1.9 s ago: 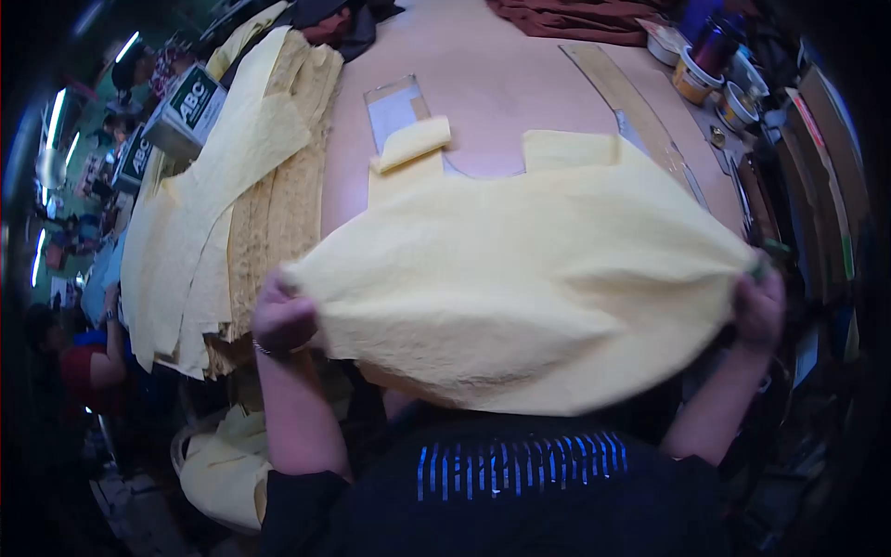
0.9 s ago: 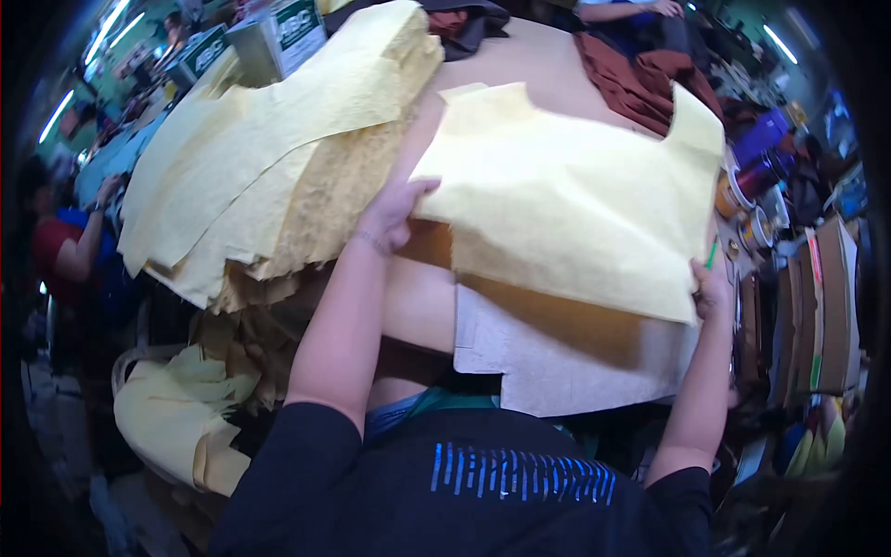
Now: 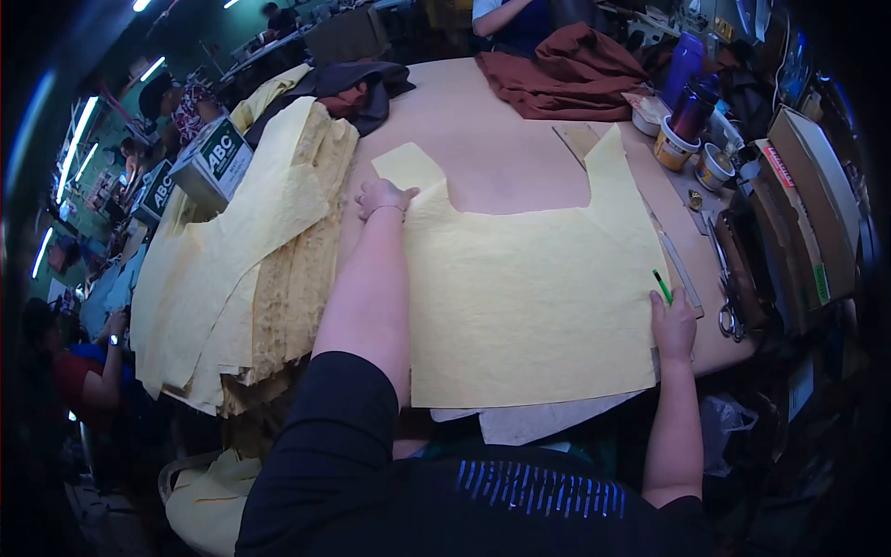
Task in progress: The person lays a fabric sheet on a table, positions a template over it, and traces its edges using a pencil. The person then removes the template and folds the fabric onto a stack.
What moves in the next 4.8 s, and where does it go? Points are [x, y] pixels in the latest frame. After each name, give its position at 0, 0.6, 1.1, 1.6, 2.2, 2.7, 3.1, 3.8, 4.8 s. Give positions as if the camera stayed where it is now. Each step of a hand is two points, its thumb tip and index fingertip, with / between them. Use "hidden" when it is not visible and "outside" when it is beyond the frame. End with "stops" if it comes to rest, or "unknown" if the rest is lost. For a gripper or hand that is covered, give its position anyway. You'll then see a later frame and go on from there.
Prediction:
yellow U-shaped fabric sheet: [529, 299] [518, 305] [521, 298] [533, 304] [523, 306] [532, 294] [512, 313] [504, 306] [494, 297]
grey cardboard template: [536, 421] [536, 421] [536, 421] [536, 421] [536, 421] [536, 421] [480, 438] [707, 224] [720, 217]
green pencil: [663, 287] [661, 288] [660, 289] [661, 198] [604, 99] [677, 224] [682, 296] [822, 287] [817, 357]
left hand: [412, 191]/[384, 186] [390, 182]/[373, 185] [379, 112]/[363, 106] [492, 252]/[469, 222] unknown
right hand: [655, 294]/[672, 296] [655, 294]/[670, 301] [656, 295]/[670, 301] [646, 208]/[664, 213] [594, 111]/[590, 113] [668, 232]/[680, 233] [664, 310]/[658, 309] [793, 263]/[802, 247] [805, 313]/[814, 313]

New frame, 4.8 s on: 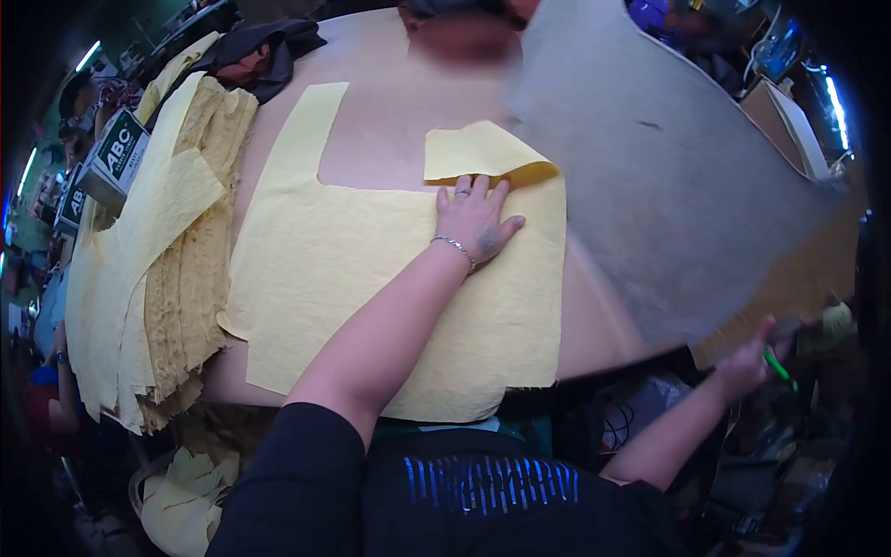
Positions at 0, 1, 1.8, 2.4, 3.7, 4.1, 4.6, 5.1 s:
yellow U-shaped fabric sheet: [404, 272] [406, 282] [379, 266] [398, 253] [399, 183] stops
grey cardboard template: [675, 195] [714, 225] [668, 231] [746, 327] [420, 298] [420, 297] [419, 297] [403, 280]
green pencil: [780, 369] [796, 473] [808, 465] hidden [587, 251] [583, 253] [581, 252] [567, 233]
left hand: [518, 219]/[501, 180] [437, 405]/[482, 386] [435, 311]/[450, 272] [544, 215]/[531, 173] [274, 281]/[261, 260] [275, 281]/[256, 259] [274, 282]/[260, 258] [261, 264]/[251, 244]
right hand: [771, 319]/[780, 317] [808, 426]/[807, 426] [811, 435]/[811, 401] [789, 510]/[798, 475] [573, 259]/[591, 254] [573, 260]/[592, 255] [573, 259]/[591, 254] [559, 242]/[579, 239]

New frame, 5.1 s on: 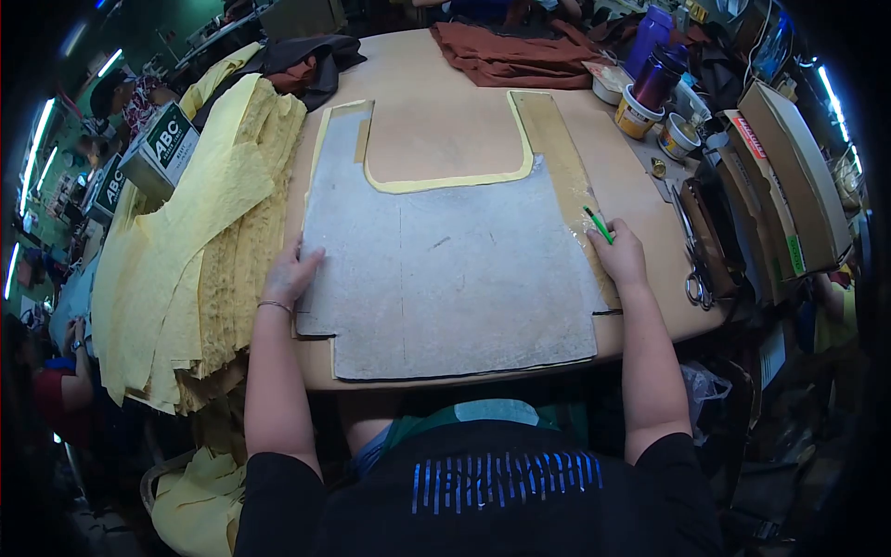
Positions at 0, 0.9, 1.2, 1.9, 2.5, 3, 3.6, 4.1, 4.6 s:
green pencil: [599, 226] [583, 228] [598, 222] [603, 204] [603, 191] [593, 193] [599, 190] stops
left hand: [319, 251]/[307, 235] [321, 249]/[302, 232] [316, 259]/[291, 250] [321, 262]/[295, 261] [320, 253]/[298, 250] [320, 248]/[300, 246] [319, 235]/[307, 230] [321, 246]/[306, 245] [325, 247]/[302, 233]
right hand: [592, 233]/[608, 232] [583, 236]/[603, 241] [590, 233]/[606, 231] [588, 224]/[604, 222] [584, 217]/[601, 212] [583, 215]/[598, 209] [586, 214]/[597, 206] [588, 219]/[601, 209] [591, 211]/[600, 206]

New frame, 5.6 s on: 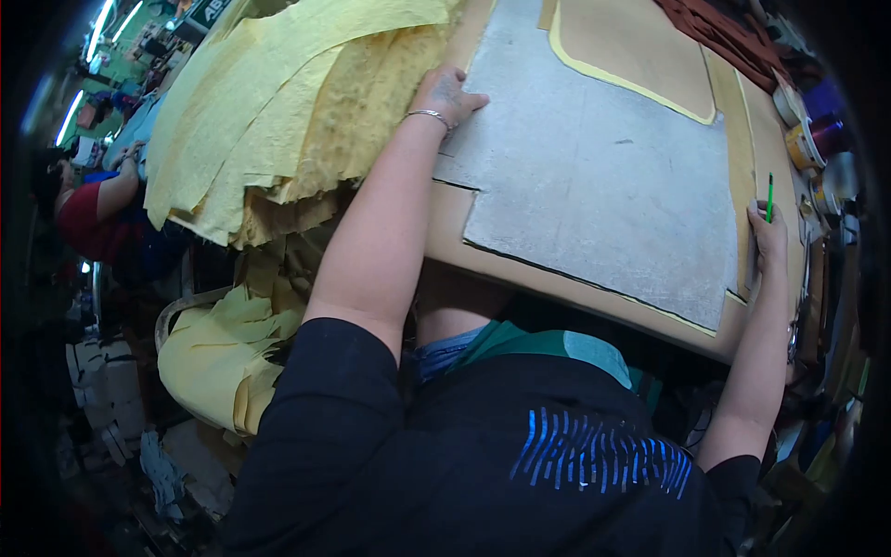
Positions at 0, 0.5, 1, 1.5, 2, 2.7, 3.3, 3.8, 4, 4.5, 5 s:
grey cardboard template: [613, 178] [602, 184] [600, 181] [605, 179] [607, 182] [623, 195] [606, 197] stops
green pencil: [770, 199] [763, 198] [764, 198] [757, 194] [757, 195] [766, 212] [698, 119] [441, 116] [424, 125] [495, 15] outside
left hand: [485, 103]/[457, 80] [474, 99]/[455, 78] [473, 99]/[453, 79] [581, 112]/[586, 81] [650, 107]/[647, 97] [630, 128]/[626, 110] [562, 200]/[545, 151] [557, 148]/[548, 112] [557, 148]/[551, 114] [561, 160]/[545, 115] [562, 159]/[548, 114]
right hand: [749, 206]/[755, 204] [745, 209]/[756, 207] [744, 210]/[755, 208] [743, 211]/[756, 215] [743, 212]/[755, 216] [748, 226]/[756, 225] [698, 110]/[686, 114] [429, 148]/[437, 140] [414, 160]/[422, 150] [482, 36]/[486, 33] outside

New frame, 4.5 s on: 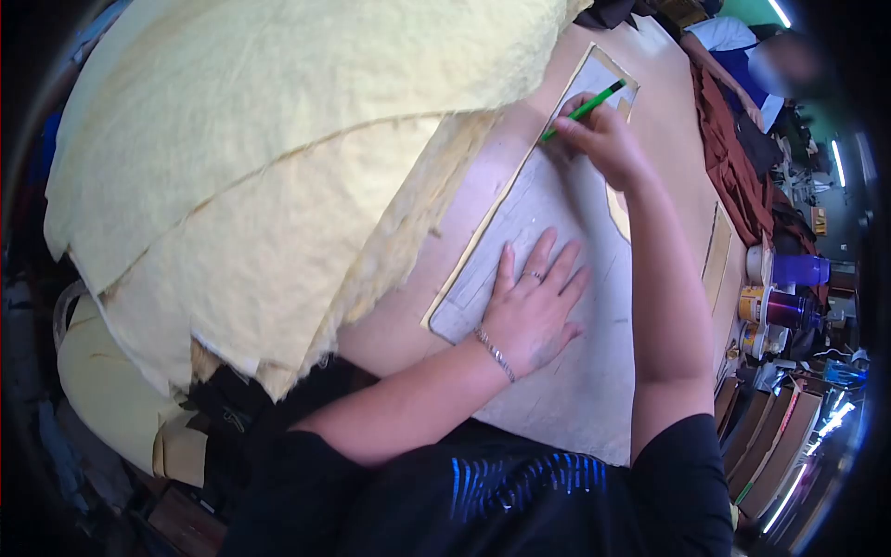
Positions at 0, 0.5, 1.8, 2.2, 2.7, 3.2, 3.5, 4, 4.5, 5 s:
green pencil: [585, 109] [631, 38] [454, 265] [455, 261] [599, 72] [662, 75] [653, 99] [663, 80] [643, 53] [674, 86]
left hand: [578, 328]/[585, 272] [579, 326]/[586, 270] [629, 273]/[627, 217] [628, 273]/[626, 217] [632, 265]/[629, 213] [630, 268]/[632, 215] [629, 179]/[631, 156] [620, 103]/[619, 86] stops
right hand: [556, 123]/[560, 119] [611, 36]/[614, 37] [432, 311]/[438, 291] [437, 299]/[442, 284] [574, 83]/[577, 81] [639, 60]/[633, 64] [641, 82]/[637, 89] [647, 66]/[646, 72] [624, 52]/[627, 53] [656, 79]/[659, 81]

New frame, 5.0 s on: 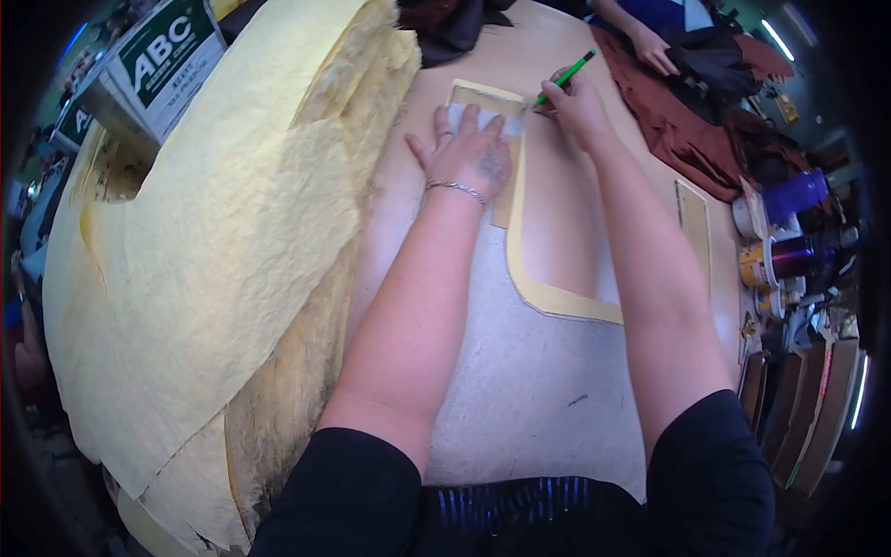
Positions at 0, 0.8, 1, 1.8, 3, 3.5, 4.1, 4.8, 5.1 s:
yellow U-shaped fabric sheet: [574, 305] [574, 305] [574, 305] [574, 305] [574, 305] [574, 305] [656, 323] [623, 318] [623, 318]
grey cardboard template: [557, 397] [557, 397] [557, 397] [557, 397] [557, 397] [545, 397] [588, 399] [578, 408] [584, 397]
green pencil: [564, 78] [551, 139] [544, 219] [693, 323] [632, 318] [711, 286] [725, 285] [714, 282] [740, 286]
left hand: [498, 143]/[499, 120] [499, 142]/[497, 118] [498, 142]/[496, 120] [499, 145]/[497, 117] [498, 143]/[495, 117] [517, 152]/[515, 129] [680, 238]/[680, 216] [693, 341]/[693, 322] [686, 400]/[694, 371]
right hand: [540, 82]/[546, 81] [528, 142]/[538, 139] [518, 227]/[527, 222] [671, 326]/[674, 323] [606, 323]/[612, 316] [711, 301]/[714, 300] [711, 295]/[712, 298] [705, 298]/[710, 296] [726, 285]/[720, 283]

